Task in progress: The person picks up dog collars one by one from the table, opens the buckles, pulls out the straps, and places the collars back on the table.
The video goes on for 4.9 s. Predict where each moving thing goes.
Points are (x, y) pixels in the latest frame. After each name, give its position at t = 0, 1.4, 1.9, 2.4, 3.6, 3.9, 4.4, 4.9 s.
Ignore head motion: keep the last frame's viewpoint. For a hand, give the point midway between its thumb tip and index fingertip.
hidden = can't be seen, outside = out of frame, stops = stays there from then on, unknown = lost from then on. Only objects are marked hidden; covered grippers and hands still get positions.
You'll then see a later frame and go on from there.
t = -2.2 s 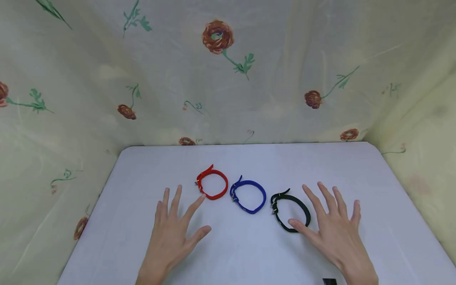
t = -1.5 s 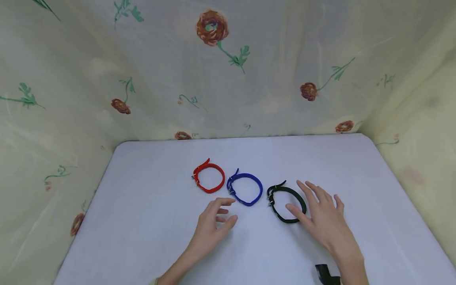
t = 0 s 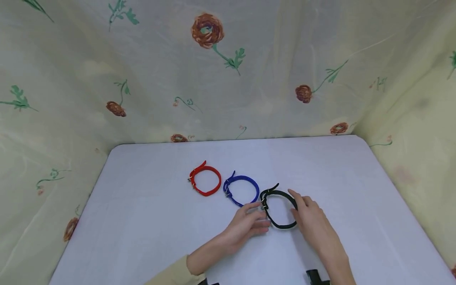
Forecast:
black dog collar: (279, 209) (246, 220) (244, 224) (239, 224) stops
left hand: (268, 204) (241, 206) (245, 213) (244, 214) (237, 209) (238, 210) (242, 214) (238, 211)
right hand: (295, 196) (263, 205) (258, 211) (246, 216) stops

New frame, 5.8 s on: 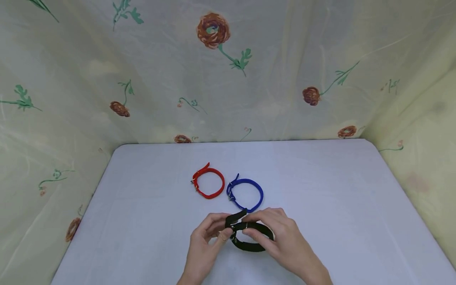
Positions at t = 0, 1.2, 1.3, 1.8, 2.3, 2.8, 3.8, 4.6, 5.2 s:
black dog collar: (249, 233) (238, 226) (237, 226) (236, 226) (233, 231) (233, 232) (240, 239) (240, 238) (240, 231)
right hand: (251, 221) (240, 218) (240, 218) (243, 215) (244, 213) (244, 219) (244, 226) (244, 225) (245, 219)

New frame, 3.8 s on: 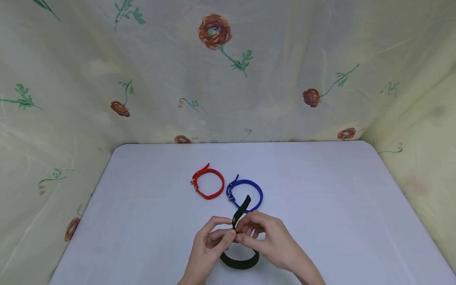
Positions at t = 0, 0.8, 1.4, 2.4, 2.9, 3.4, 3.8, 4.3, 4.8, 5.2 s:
black dog collar: (239, 240) (240, 239) (239, 231) (239, 232) (239, 230) (240, 228) (238, 234) (239, 233) (238, 234) (236, 235)
right hand: (244, 226) (243, 225) (244, 220) (248, 217) (254, 207) (256, 203) (250, 210) (252, 208) (249, 213) (250, 211)

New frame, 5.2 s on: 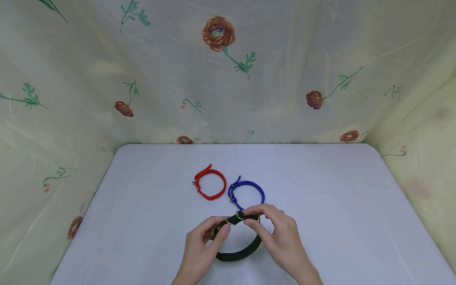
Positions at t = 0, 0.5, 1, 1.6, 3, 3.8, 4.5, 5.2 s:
black dog collar: (237, 236) (235, 237) (237, 237) (241, 256) (236, 222) stops
left hand: (240, 216) (241, 215) (237, 215) (208, 202) (187, 214) (186, 212) (240, 198) (241, 193)
right hand: (252, 212) (249, 217) (257, 207) (279, 196) (298, 212) (300, 208) (278, 189) (265, 186)

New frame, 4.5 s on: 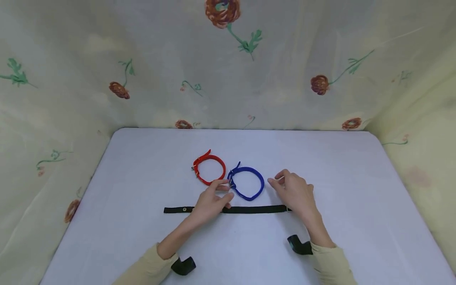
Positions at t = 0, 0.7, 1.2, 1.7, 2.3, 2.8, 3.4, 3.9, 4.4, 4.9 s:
blue dog collar: (246, 183) (247, 183) (248, 183) (247, 191) (240, 204) (238, 210) (240, 213) (238, 217) (241, 218) (243, 215)
left hand: (240, 185) (241, 181) (242, 180) (241, 185) (233, 196) (234, 197) (240, 201) (239, 203) (238, 201) (236, 200)
right hand: (279, 177) (265, 174) (268, 173) (266, 178) (259, 192) (252, 198) (243, 200) (240, 204) (242, 203) (243, 201)

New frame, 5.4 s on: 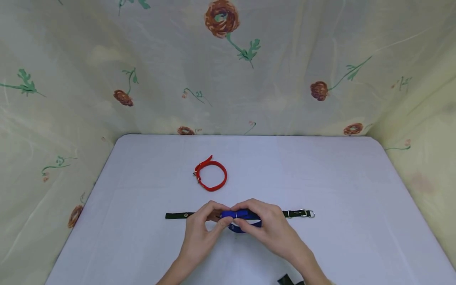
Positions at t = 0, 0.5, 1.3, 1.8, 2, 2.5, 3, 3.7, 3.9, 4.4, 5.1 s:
left hand: (240, 207) (235, 204) (239, 205) (236, 205) (235, 206) (230, 206) (240, 210) (241, 209) (244, 212) (244, 212) (242, 207)

